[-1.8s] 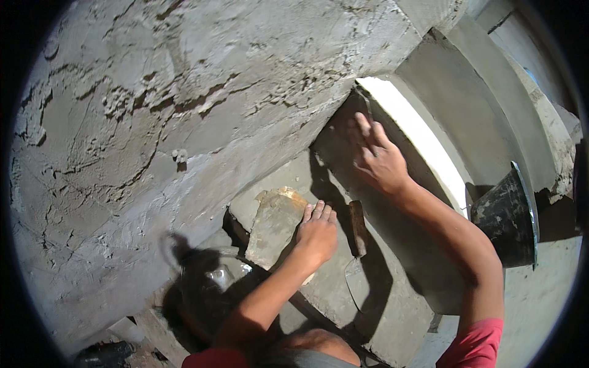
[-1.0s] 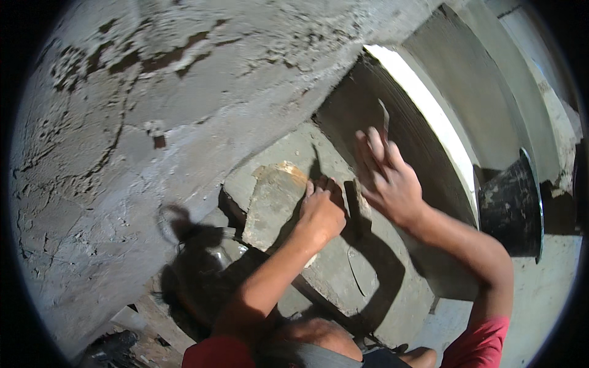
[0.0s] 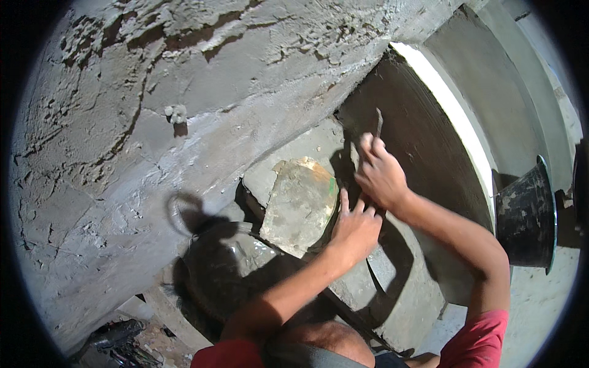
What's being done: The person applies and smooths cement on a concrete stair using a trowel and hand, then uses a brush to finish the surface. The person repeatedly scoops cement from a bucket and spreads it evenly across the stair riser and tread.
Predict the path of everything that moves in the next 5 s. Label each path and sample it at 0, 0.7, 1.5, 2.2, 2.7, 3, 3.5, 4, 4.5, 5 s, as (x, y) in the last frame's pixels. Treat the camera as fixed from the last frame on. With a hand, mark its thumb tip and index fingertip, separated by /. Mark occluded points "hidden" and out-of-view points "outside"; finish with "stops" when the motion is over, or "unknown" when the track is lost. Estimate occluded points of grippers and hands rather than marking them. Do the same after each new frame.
cement-coated red plastic scraper: (373, 134) (425, 199) (418, 276) (419, 259) (386, 272) (385, 281) (409, 253) (418, 245) (395, 268) (430, 256)
metal trowel with wooden handle: (374, 242) (389, 236) (383, 247) (373, 241) (370, 242) (353, 233) (351, 247) (361, 243) (358, 247) (343, 243)
left hand: (372, 229)/(367, 222) (343, 227)/(355, 201) (357, 234)/(378, 221) (342, 224)/(363, 213) (350, 229)/(369, 217) (331, 219)/(346, 209) (322, 231)/(345, 219) (332, 227)/(356, 215) (345, 236)/(357, 218) (333, 235)/(347, 223)
right hand: (367, 178)/(370, 164) (432, 223)/(422, 210) (429, 293)/(428, 276) (427, 279)/(427, 260) (394, 296)/(391, 274) (400, 298)/(388, 287) (428, 270)/(414, 254) (426, 265)/(422, 247) (418, 284)/(402, 268) (451, 269)/(439, 259)

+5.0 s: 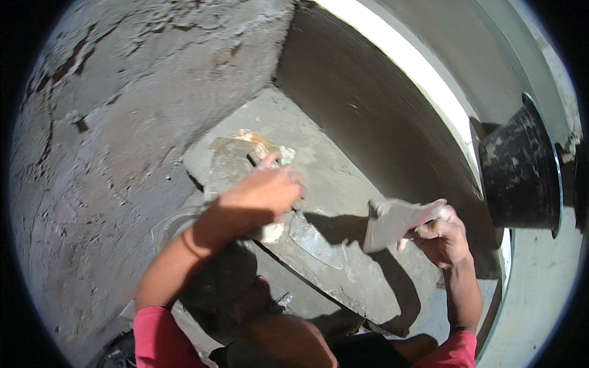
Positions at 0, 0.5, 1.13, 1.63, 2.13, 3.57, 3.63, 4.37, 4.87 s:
cement-coated red plastic scraper: (396, 222) (293, 84) (295, 81) (291, 82) (330, 109) (444, 285) (446, 285) (413, 276) (410, 284)
metal trowel with wooden handle: (296, 216) (303, 212) (313, 210) (311, 211) (310, 212) (295, 216) (298, 217) (399, 267) (382, 258)
left hand: (286, 208)/(301, 193) (312, 182)/(297, 154) (319, 181)/(299, 168) (317, 181)/(298, 170) (312, 183)/(296, 170) (264, 209)/(270, 186) (266, 209)/(272, 188) (371, 256)/(388, 237) (358, 250)/(374, 230)
right hand: (426, 237)/(407, 225) (305, 120)/(292, 96) (304, 131)/(305, 113) (298, 129)/(298, 112) (322, 158)/(327, 141) (443, 302)/(441, 288) (444, 301)/(441, 286) (413, 295)/(418, 278) (410, 309)/(407, 295)

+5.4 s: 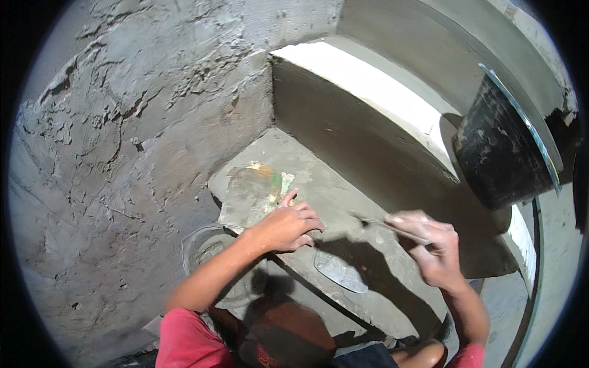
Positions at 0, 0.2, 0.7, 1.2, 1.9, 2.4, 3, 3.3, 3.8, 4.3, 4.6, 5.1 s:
cement-coated red plastic scraper: (388, 227) (285, 118) (396, 173) (490, 297) (345, 230) (348, 239) stops
metal trowel with wooden handle: (319, 247) (324, 246) (320, 244) (318, 245) (304, 228) (318, 228) stops
wide paintbrush with yellow-tipped handle: hidden hidden hidden hidden hidden hidden hidden hidden (540, 135) (550, 139) (551, 137) (548, 146)
left hand: (309, 243)/(318, 229) (306, 241)/(321, 225) (301, 239)/(319, 218) (295, 238)/(307, 222) (279, 234)/(281, 215) (282, 224)/(281, 195) (311, 222)/(311, 192) (300, 219)/(300, 190) (295, 217)/(299, 190) (302, 213)/(310, 186) (447, 161)/(472, 119) (490, 125)/(504, 107)
right hand: (404, 254)/(397, 221) (302, 158)/(286, 140) (399, 209)/(394, 186) (481, 310)/(483, 297) (362, 229)/(363, 227) (554, 137)/(551, 116) (501, 166)/(487, 153) (502, 153)/(494, 139) (555, 132)/(556, 127) unknown

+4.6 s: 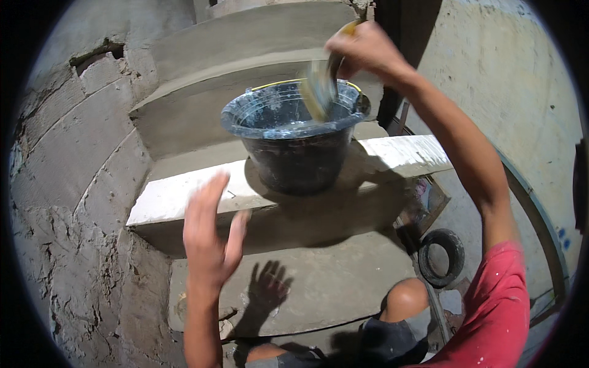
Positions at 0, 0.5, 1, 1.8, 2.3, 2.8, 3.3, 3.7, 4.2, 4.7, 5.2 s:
wide paintbrush with yellow-tipped handle: (329, 75) (334, 84) (327, 77) (326, 82) (426, 89) (297, 248) (374, 231) (326, 226) (360, 217) (385, 215) (330, 229)
left hand: (241, 218)/(224, 182) (256, 151)/(253, 127) (260, 147)/(254, 125) (260, 150)/(255, 127) (275, 150)/(258, 115) (229, 200)/(231, 183) (231, 220)/(243, 199) (226, 224)/(240, 198) (228, 219)/(239, 199) (224, 219)/(233, 199) (222, 218)/(233, 199)
right hand: (333, 40)/(340, 47) (319, 49)/(329, 58) (338, 39)/(338, 53) (330, 54)/(341, 67) (458, 100)/(449, 97) (307, 273)/(312, 263) (372, 247)/(376, 241) (331, 246)/(336, 237) (339, 238)/(346, 227) (387, 229)/(391, 222) (319, 247)/(324, 237)

